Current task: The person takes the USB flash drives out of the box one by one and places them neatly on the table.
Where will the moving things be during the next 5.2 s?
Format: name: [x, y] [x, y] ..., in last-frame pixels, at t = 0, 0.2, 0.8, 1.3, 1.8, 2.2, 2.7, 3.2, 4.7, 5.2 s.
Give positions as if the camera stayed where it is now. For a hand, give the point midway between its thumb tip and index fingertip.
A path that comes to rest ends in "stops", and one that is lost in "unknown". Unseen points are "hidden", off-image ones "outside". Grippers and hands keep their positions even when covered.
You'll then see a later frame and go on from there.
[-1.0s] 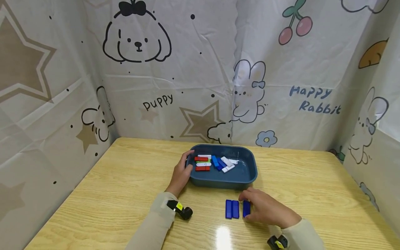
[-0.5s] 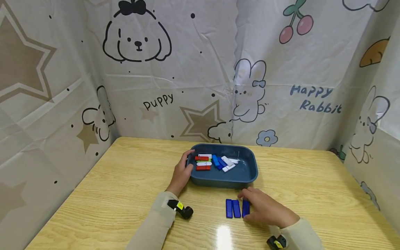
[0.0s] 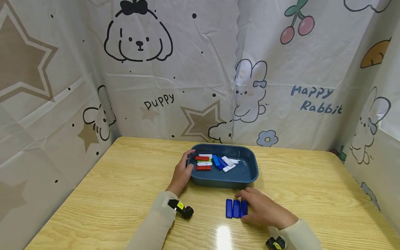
right hand: [231, 206] [231, 205] [230, 205] [230, 205] [230, 205] [233, 196] [231, 177] [221, 164] [213, 167] [213, 169]

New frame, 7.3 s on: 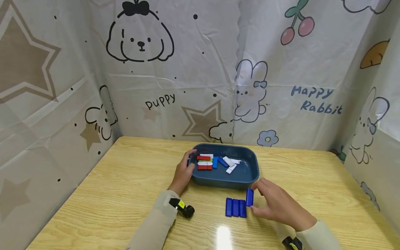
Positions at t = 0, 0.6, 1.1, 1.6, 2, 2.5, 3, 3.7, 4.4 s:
dark blue USB flash drive: [250, 197] [252, 209] [250, 209] [249, 209] stops
right hand: [245, 196] [246, 206] [245, 207] [244, 205] [243, 206] [242, 206] [242, 205] [242, 205] [242, 186]

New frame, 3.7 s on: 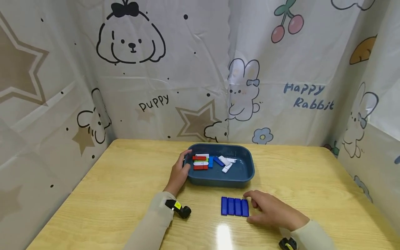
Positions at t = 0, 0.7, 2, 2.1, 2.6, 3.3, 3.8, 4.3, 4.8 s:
right hand: [239, 203] [237, 185] [220, 165] [219, 166] [220, 171] [223, 173] [223, 173] [224, 171] [226, 170]

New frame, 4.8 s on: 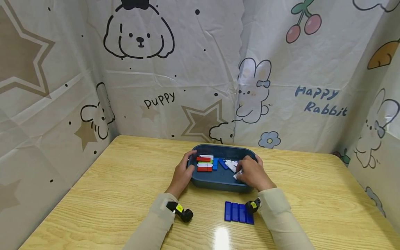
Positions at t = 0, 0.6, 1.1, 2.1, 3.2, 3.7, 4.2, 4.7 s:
white USB flash drive: [238, 174] [238, 175] [237, 173] [240, 166] [261, 204] [261, 214] [257, 214] [256, 214]
right hand: [230, 173] [230, 174] [229, 173] [231, 167] [252, 203] [251, 213] [247, 212] [244, 211]

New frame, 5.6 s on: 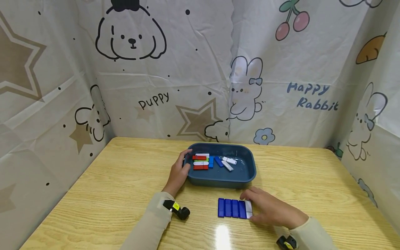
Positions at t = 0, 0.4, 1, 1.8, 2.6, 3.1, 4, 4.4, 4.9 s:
white USB flash drive: [227, 166] [227, 166] [227, 166] [227, 166] [226, 164] [227, 164] [231, 159] stops
right hand: [238, 207] [237, 207] [238, 186] [225, 164] [220, 169] [220, 167] [223, 156] stops

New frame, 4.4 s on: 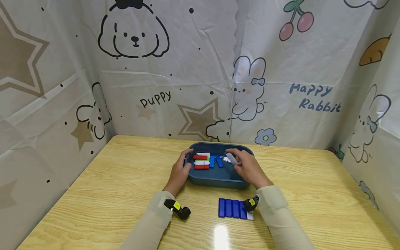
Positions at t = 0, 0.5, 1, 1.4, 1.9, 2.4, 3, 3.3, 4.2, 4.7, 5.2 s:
white USB flash drive: [232, 158] [231, 159] [234, 158] [231, 160] [227, 162] [228, 161] [230, 159] [233, 160] [257, 181] [260, 200] [260, 208]
right hand: [225, 156] [224, 156] [227, 156] [225, 158] [222, 160] [222, 159] [224, 158] [227, 160] [250, 179] [252, 197] [252, 205]

